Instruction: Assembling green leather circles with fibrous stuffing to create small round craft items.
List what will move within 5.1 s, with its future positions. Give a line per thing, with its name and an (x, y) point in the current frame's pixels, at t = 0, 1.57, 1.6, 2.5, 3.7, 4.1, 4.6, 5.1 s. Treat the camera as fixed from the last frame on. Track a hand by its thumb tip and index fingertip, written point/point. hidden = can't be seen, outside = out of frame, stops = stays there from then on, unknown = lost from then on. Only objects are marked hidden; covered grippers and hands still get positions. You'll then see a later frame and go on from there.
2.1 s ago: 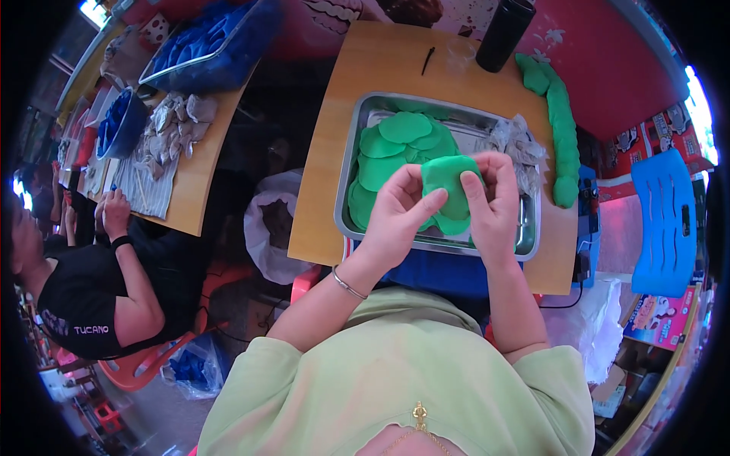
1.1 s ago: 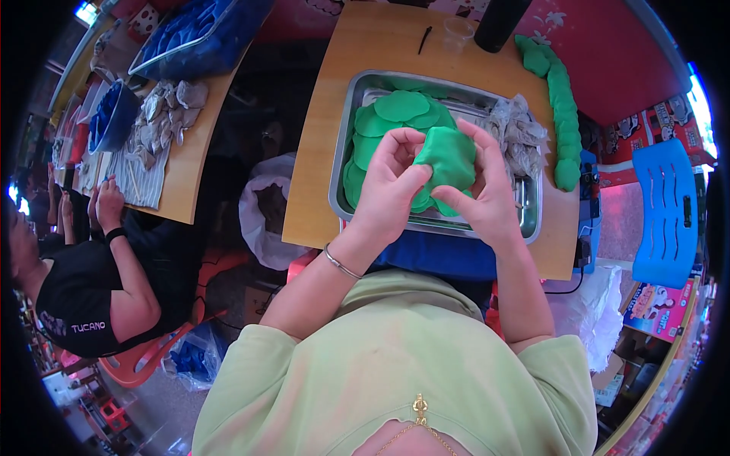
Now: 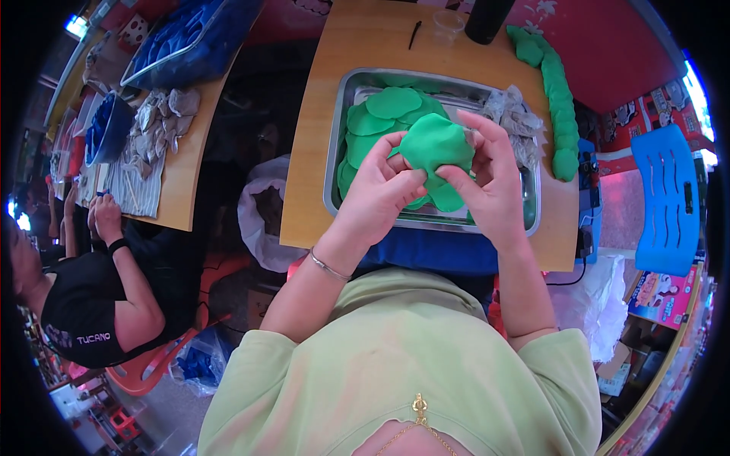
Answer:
stuffed green round pouch: (437, 144) (428, 162) (429, 161) (427, 170) (427, 194) (435, 190) (440, 180) (431, 169)
left hand: (426, 168)/(418, 136) (414, 156)/(430, 141) (414, 155)/(432, 138) (438, 177)/(438, 143) (440, 201)/(429, 180) (444, 197)/(437, 180) (428, 171)/(431, 165) (405, 158)/(420, 147)
right hand: (447, 167)/(463, 112) (454, 170)/(455, 143) (455, 168)/(458, 141) (451, 163)/(455, 154) (449, 217)/(450, 191) (453, 203)/(459, 184) (452, 188)/(469, 165) (434, 185)/(449, 161)

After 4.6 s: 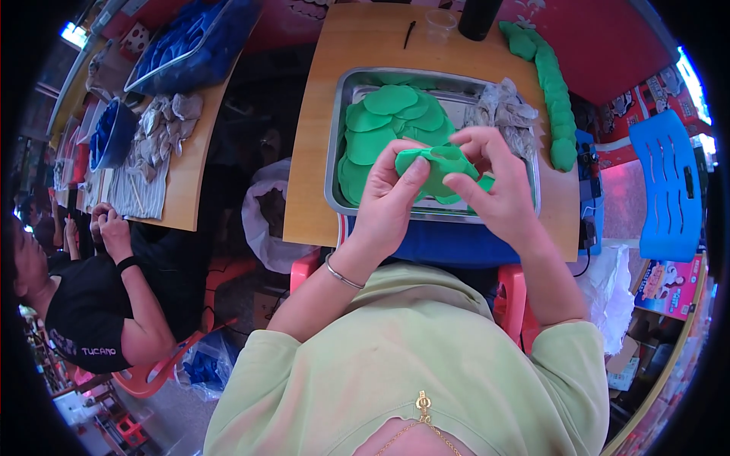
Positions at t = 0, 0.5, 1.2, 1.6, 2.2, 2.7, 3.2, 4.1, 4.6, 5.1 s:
stuffed green round pouch: (437, 168) (428, 158) (410, 164) (421, 162) (529, 208) (452, 167) (458, 154) (539, 67) (523, 55) (523, 56)
left hand: (425, 159)/(427, 154) (402, 149)/(416, 138) (396, 160)/(410, 140) (411, 158)/(419, 137) (369, 139)/(437, 127) (440, 163)/(455, 150) (442, 138)/(461, 136) (531, 192)/(568, 178) (548, 115)/(623, 178) (516, 111)/(583, 146)
right hand: (449, 175)/(464, 152) (431, 174)/(445, 150) (465, 165)/(472, 147) (454, 176)/(462, 151) (519, 189)/(503, 184) (472, 144)/(470, 149) (505, 125)/(485, 140) (551, 72)/(555, 69) (530, 54)/(538, 52) (530, 56)/(532, 41)

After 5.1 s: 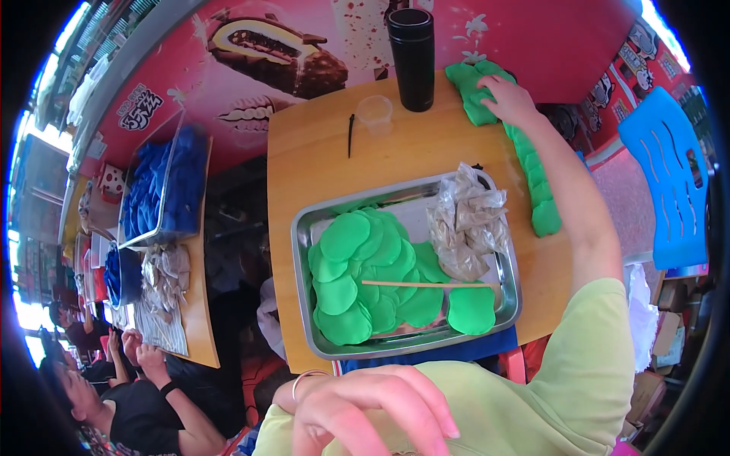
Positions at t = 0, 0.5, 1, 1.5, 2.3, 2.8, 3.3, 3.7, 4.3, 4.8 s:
stuffed green round pouch: (480, 106) (478, 93) (481, 104) (474, 107) (484, 136) (481, 147) (485, 101) (477, 98) (482, 108) (482, 108)
left hand: outside outside/(402, 428) outside/(399, 452) outside (484, 139)/(475, 125) (479, 138)/(475, 134) (480, 111)/(459, 94) (480, 112)/(467, 110) (476, 116)/(469, 113) (338, 284)/(340, 269)
right hand: (487, 102)/(485, 83) (492, 86)/(493, 78) (490, 95)/(491, 85) (486, 102)/(480, 86) (498, 129)/(498, 112) (490, 139)/(487, 124) (488, 92)/(490, 89) (484, 90)/(486, 86) (518, 100)/(516, 87) (409, 266)/(406, 256)

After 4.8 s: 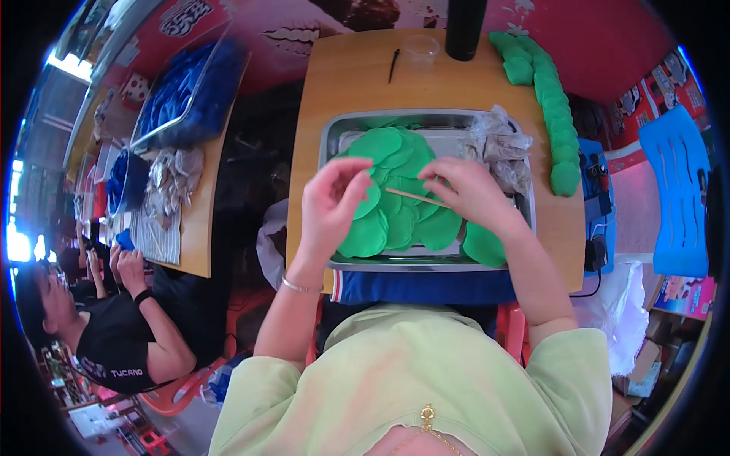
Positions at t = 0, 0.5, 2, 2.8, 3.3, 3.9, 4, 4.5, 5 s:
empty green round pouch: (375, 145) (369, 151) (413, 225) (404, 221) (398, 220) (393, 217) (388, 219) (389, 227) (397, 210)
left hand: (369, 174)/(372, 162) (363, 235)/(365, 224) (413, 252)/(401, 248) (412, 242)/(405, 236) (394, 219)/(391, 211) (397, 223)/(390, 219) (389, 223)/(381, 218) (404, 228)/(398, 214) (402, 222)/(401, 223)
right hand: (435, 181)/(433, 172) (392, 153)/(388, 143) (409, 241)/(419, 219) (415, 220)/(418, 210) (412, 223)/(411, 214) (411, 218)/(411, 209) (409, 217)/(409, 208) (407, 219)/(405, 211) (416, 218)/(417, 201)

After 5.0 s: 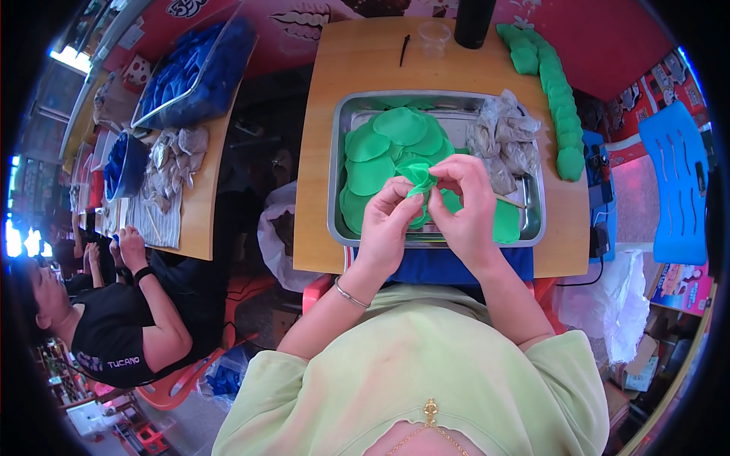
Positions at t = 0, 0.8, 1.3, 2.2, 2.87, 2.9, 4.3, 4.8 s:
empty green round pouch: (419, 179) (418, 181) (423, 182) (416, 191) (416, 201) (417, 202) (409, 212) (405, 191)
left hand: (421, 192)/(421, 194) (426, 198)/(416, 195) (421, 191)/(416, 183) (417, 196)/(407, 195) (422, 206)/(416, 200) (421, 207)/(415, 202) (398, 204)/(411, 209) (391, 184)/(401, 183)
right hand: (435, 189)/(439, 169) (440, 186)/(433, 156) (440, 187)/(430, 161) (433, 185)/(435, 170) (431, 189)/(433, 182) stops

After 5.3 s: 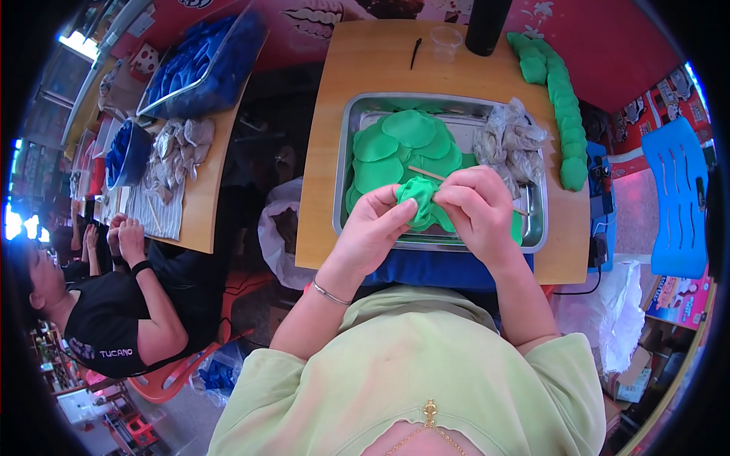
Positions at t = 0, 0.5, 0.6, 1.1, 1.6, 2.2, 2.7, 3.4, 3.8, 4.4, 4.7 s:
empty green round pouch: (419, 199) (413, 194) (414, 196) (416, 203) (420, 203) (437, 200) (390, 183) (398, 198) (407, 204) (398, 207) (394, 199)
thin wooden stick: (468, 189) (468, 189) (468, 189) (468, 189) (468, 189) (468, 189) (461, 187) (461, 203) (456, 215) (448, 212) (445, 209)
left hand: (405, 196)/(422, 187) (392, 186)/(408, 172) (404, 194)/(415, 180) (407, 191)/(402, 190) (408, 197)/(402, 194) (374, 175)/(396, 179) (376, 181)/(381, 174) (385, 193)/(378, 165) (395, 201)/(389, 174) (386, 201)/(385, 188) (380, 196)/(379, 183)
right hand: (444, 197)/(448, 194) (444, 193)/(445, 189) (447, 187)/(446, 183) (435, 196)/(440, 194) (434, 206)/(444, 188) (440, 210)/(454, 194) (476, 195)/(480, 178) (503, 207)/(496, 188) (471, 221)/(463, 203) (466, 221)/(457, 204) (463, 230)/(453, 217)

